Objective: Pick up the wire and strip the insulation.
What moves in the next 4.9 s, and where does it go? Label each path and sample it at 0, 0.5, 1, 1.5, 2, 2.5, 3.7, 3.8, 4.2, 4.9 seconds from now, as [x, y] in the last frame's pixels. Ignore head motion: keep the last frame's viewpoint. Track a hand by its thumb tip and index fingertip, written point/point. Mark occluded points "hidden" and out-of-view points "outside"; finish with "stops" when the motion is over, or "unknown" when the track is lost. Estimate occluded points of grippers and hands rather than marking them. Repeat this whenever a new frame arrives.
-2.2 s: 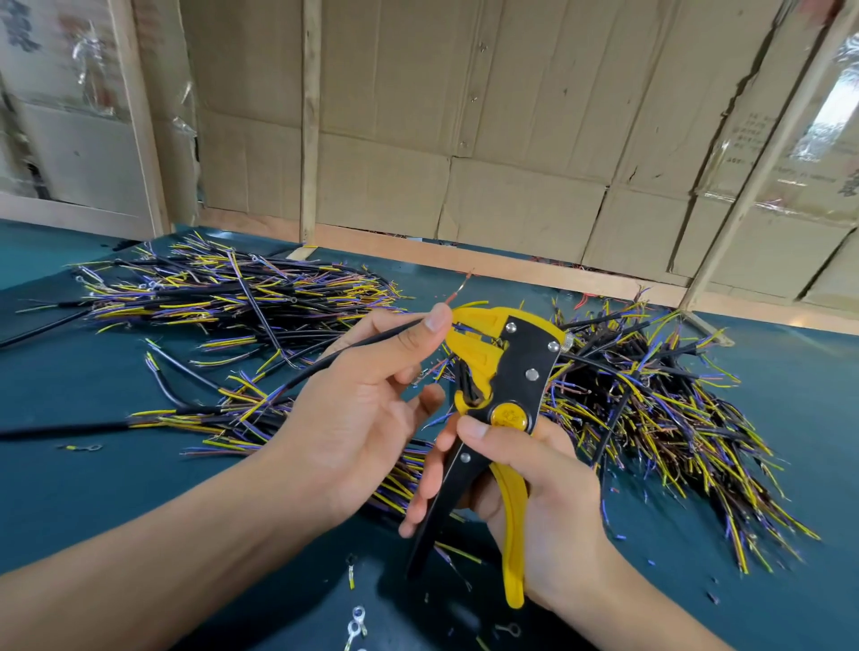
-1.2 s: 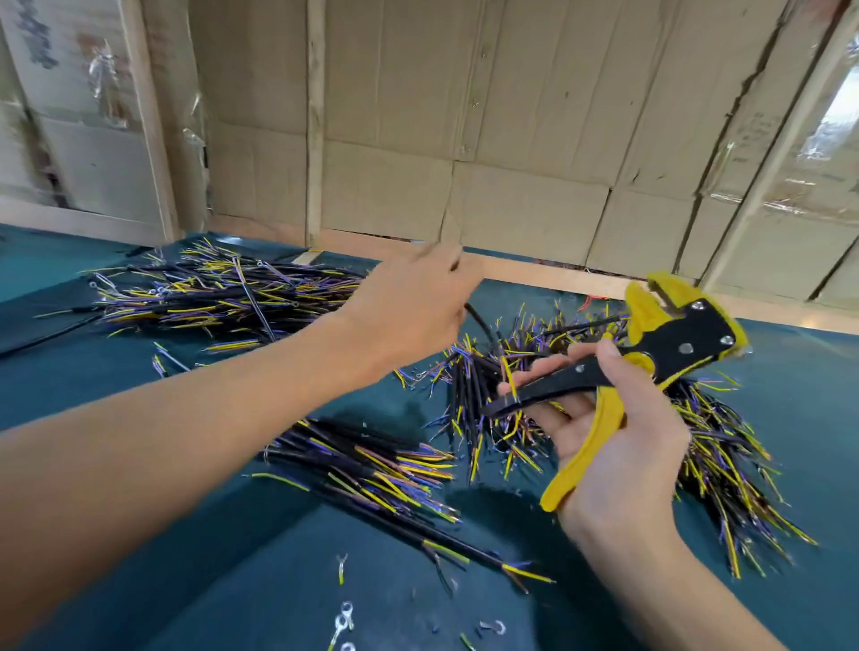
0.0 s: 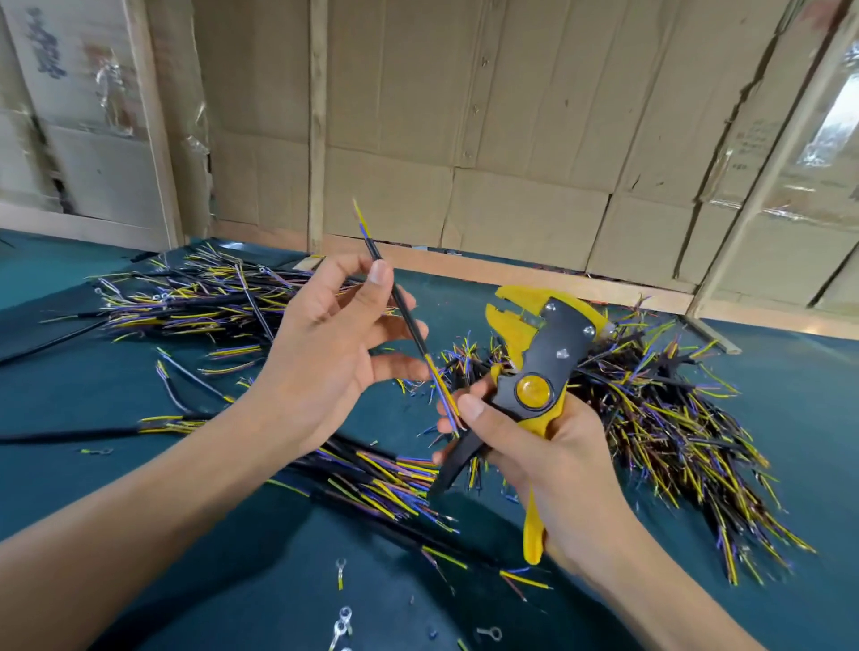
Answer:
yellow and black wire stripper: [533, 392] [531, 389] [526, 393] [575, 375] [568, 378] [527, 399] [549, 410] [531, 408] [515, 417] [541, 418]
short black three-core cable: [407, 318] [420, 341] [446, 341] [450, 361] [456, 377] [377, 279] [379, 272] [372, 283] [339, 308] [354, 322]
left hand: [387, 273]/[396, 276] [421, 319]/[400, 288] [465, 375]/[452, 326] [450, 418]/[467, 380] [438, 451]/[469, 418] [421, 320]/[415, 302] [448, 335]/[445, 312] [444, 333]/[437, 313] [422, 310]/[415, 297] [451, 328]/[428, 318]
right hand: [463, 406]/[466, 403] [446, 438]/[461, 411] [451, 435]/[461, 417] [490, 376]/[508, 376] [494, 382]/[508, 378] [463, 403]/[467, 421] [475, 435]/[497, 465] [470, 420]/[475, 435] [462, 426]/[457, 434] [473, 429]/[492, 471]

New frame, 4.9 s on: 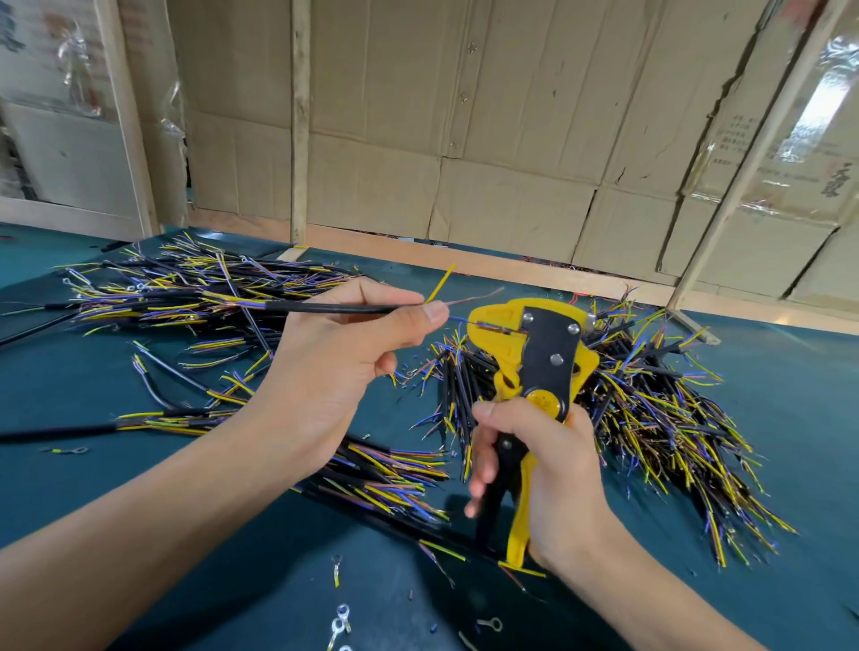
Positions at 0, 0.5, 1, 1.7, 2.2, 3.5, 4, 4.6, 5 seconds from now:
yellow and black wire stripper: [541, 405] [500, 397] [505, 390] [655, 330] [562, 374] [552, 377] [573, 371] [554, 392] [528, 390]
short black three-core cable: [349, 309] [401, 406] [447, 404] [515, 373] hidden hidden hidden hidden hidden
short black three-core cable: hidden hidden hidden [361, 411] [380, 365] [379, 358] [401, 371] [389, 348] [373, 338]
left hand: [450, 315]/[425, 305] [435, 363]/[430, 360] [425, 385]/[431, 357] [392, 421]/[388, 424] [441, 375]/[448, 334] [426, 353]/[423, 352] [454, 377]/[435, 372] [435, 345]/[438, 345] [427, 319]/[426, 319]
right hand: [473, 417]/[491, 459] [421, 412]/[419, 411] [425, 445]/[436, 412] [581, 344]/[595, 327] [474, 379]/[496, 371] [467, 395]/[490, 391] [487, 374]/[510, 375] [468, 391]/[486, 371] [444, 423]/[455, 409]

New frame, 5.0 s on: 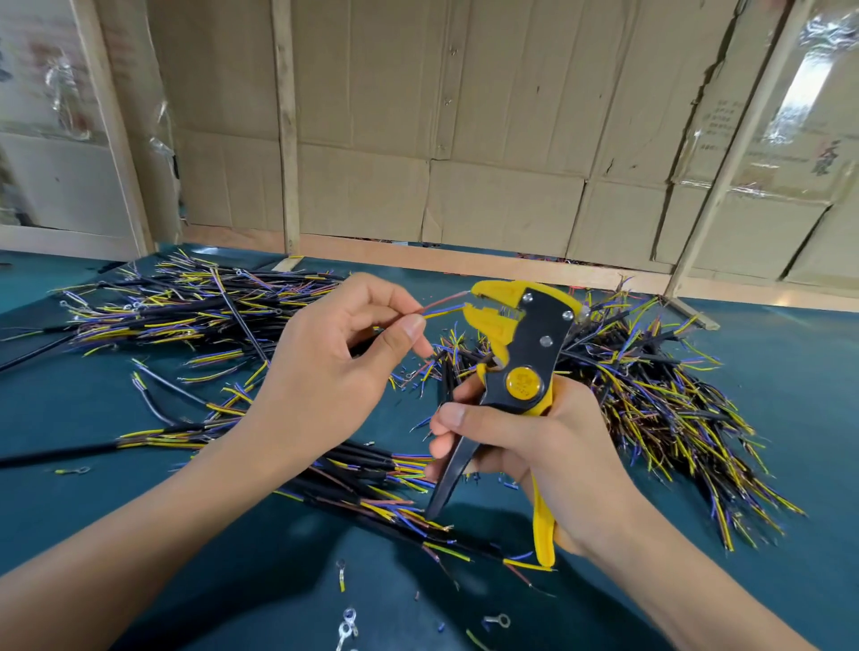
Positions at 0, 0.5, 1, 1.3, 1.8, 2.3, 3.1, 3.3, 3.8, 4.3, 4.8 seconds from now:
yellow and black wire stripper: [522, 385] [513, 392] [520, 397] [540, 390] [516, 397] [524, 401] [518, 401] [513, 407] [510, 410] [507, 417] [519, 415]
short black three-core cable: [365, 342] [364, 344] [367, 339] [373, 336] [370, 335] [366, 335] [366, 321] [368, 323] [373, 323] [379, 333] [380, 332]
left hand: [418, 320]/[417, 320] [422, 322]/[422, 322] [419, 324]/[419, 323] [422, 327]/[422, 327] [418, 324]/[413, 314] [415, 321]/[414, 312] [386, 314]/[391, 305] [384, 310]/[392, 307] [381, 305]/[390, 312] [388, 314]/[399, 321] [396, 323]/[404, 323]
right hand: [439, 423]/[451, 408] [436, 432]/[445, 414] [440, 447]/[451, 437] [481, 452]/[493, 449] [445, 439]/[444, 424] [471, 460]/[467, 451] [461, 448]/[444, 433] [456, 457]/[443, 441] [454, 457]/[441, 446] [457, 470]/[443, 461] [473, 471]/[460, 466]

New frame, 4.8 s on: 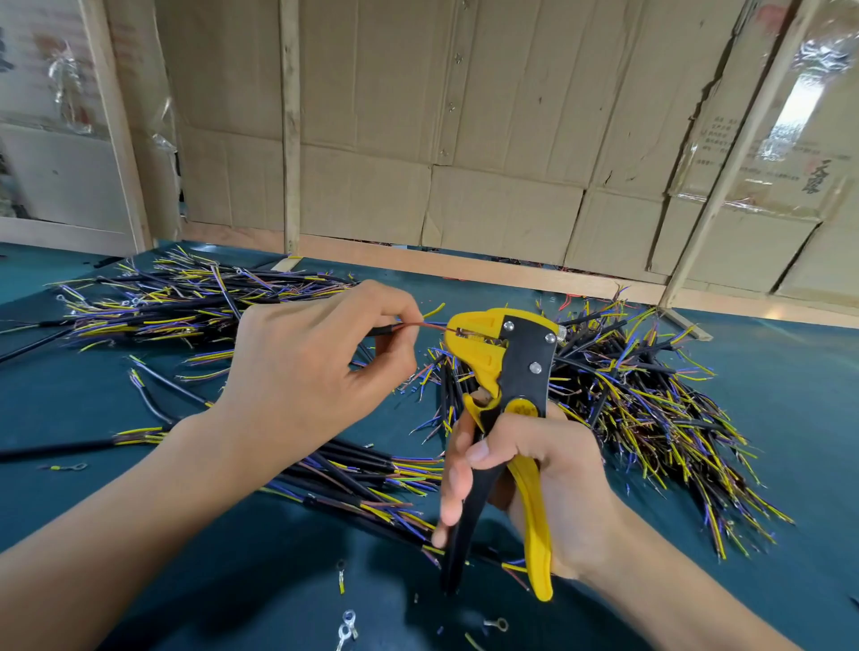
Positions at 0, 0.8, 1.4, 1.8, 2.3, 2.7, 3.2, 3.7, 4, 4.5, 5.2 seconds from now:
yellow and black wire stripper: [519, 415] [565, 378] [630, 357] [581, 368] [581, 369] [593, 369] [586, 371] [566, 374] [534, 393] [544, 386] [520, 410]
short black three-core cable: [383, 330] [445, 373] hidden hidden hidden hidden hidden hidden hidden hidden hidden
short black three-core cable: hidden hidden [371, 434] [412, 376] [427, 389] [433, 390] [413, 411] [401, 399] [378, 400] [382, 333] [374, 346]
left hand: [399, 322]/[406, 322] [440, 389]/[461, 354] [405, 445]/[394, 450] [438, 366]/[446, 368] [462, 381]/[467, 384] [464, 381]/[457, 392] [452, 365]/[467, 374] [445, 362]/[437, 355] [436, 368]/[416, 365] [419, 326]/[424, 330] [417, 333]/[419, 329]
right hand: [473, 469]/[460, 465] [486, 372]/[489, 370] [588, 338]/[595, 326] [491, 359]/[511, 354] [498, 368]/[515, 358] [506, 377]/[528, 355] [496, 388]/[521, 360] [486, 387]/[508, 366] [459, 399]/[473, 389] [475, 388]/[476, 400] [448, 425]/[467, 443]

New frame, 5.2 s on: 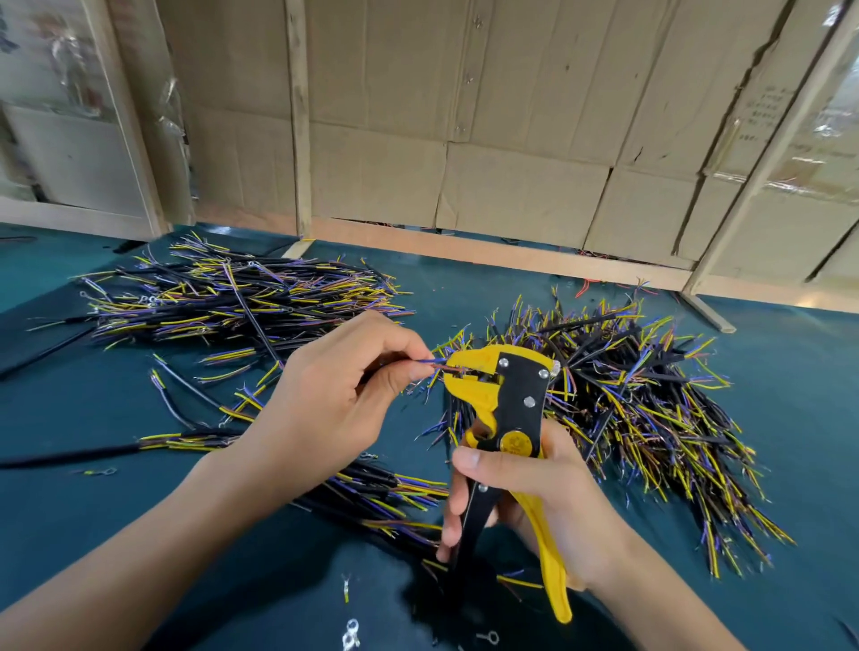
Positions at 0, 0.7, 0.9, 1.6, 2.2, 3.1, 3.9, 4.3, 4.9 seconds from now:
yellow and black wire stripper: [515, 447] [517, 449] [529, 444] [508, 455] [537, 429] [586, 406] [583, 410] [581, 414] [577, 415]
short black three-core cable: [376, 372] [384, 376] [395, 380] [417, 369] [403, 360] [480, 348] hidden hidden hidden
short black three-core cable: hidden hidden hidden hidden hidden hidden [413, 381] [419, 416] [413, 392]
left hand: [418, 360]/[421, 353] [417, 366]/[421, 359] [425, 370]/[431, 360] [416, 363]/[430, 355] [410, 370]/[403, 356] [406, 371]/[393, 355] [429, 379]/[435, 379] [470, 416]/[468, 395] [448, 381]/[454, 395]
right hand: [444, 461]/[463, 474] [450, 476]/[463, 480] [463, 475]/[471, 481] [438, 480]/[451, 463] [477, 440]/[479, 443] [518, 380]/[521, 387] [523, 380]/[526, 388] [500, 399]/[511, 385] [488, 411]/[500, 376]

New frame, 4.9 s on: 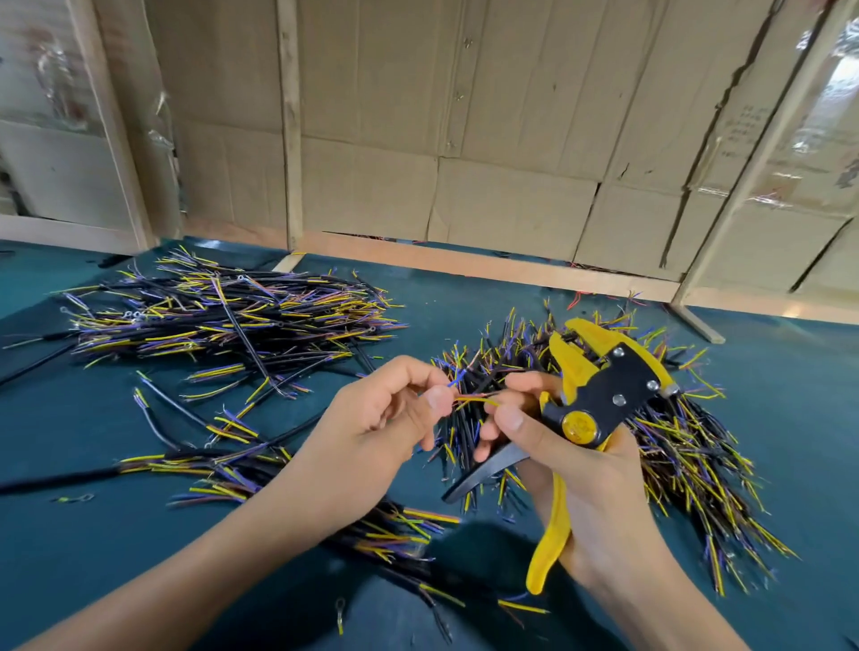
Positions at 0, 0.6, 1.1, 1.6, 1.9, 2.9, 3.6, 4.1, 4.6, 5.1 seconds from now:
yellow and black wire stripper: [578, 428] [542, 431] [487, 437] [529, 421] [507, 450] [514, 433] [526, 435] [536, 437] [555, 412] [642, 384]
short black three-core cable: [409, 407] [397, 397] [329, 324] [341, 346] [355, 362] [372, 373] [375, 363] [400, 362] [415, 381] hidden
left hand: [445, 394]/[451, 409] [432, 383]/[438, 401] [363, 305]/[373, 313] [379, 328]/[385, 326] [398, 343]/[409, 340] [400, 358]/[426, 340] [390, 350]/[415, 332] [411, 363]/[418, 335] [420, 374]/[437, 379] [397, 525]/[405, 503]
right hand: [487, 425]/[498, 389] [491, 440]/[473, 418] [458, 430]/[443, 410] [466, 440]/[431, 467] [444, 469]/[407, 495] [462, 471]/[455, 511] unknown

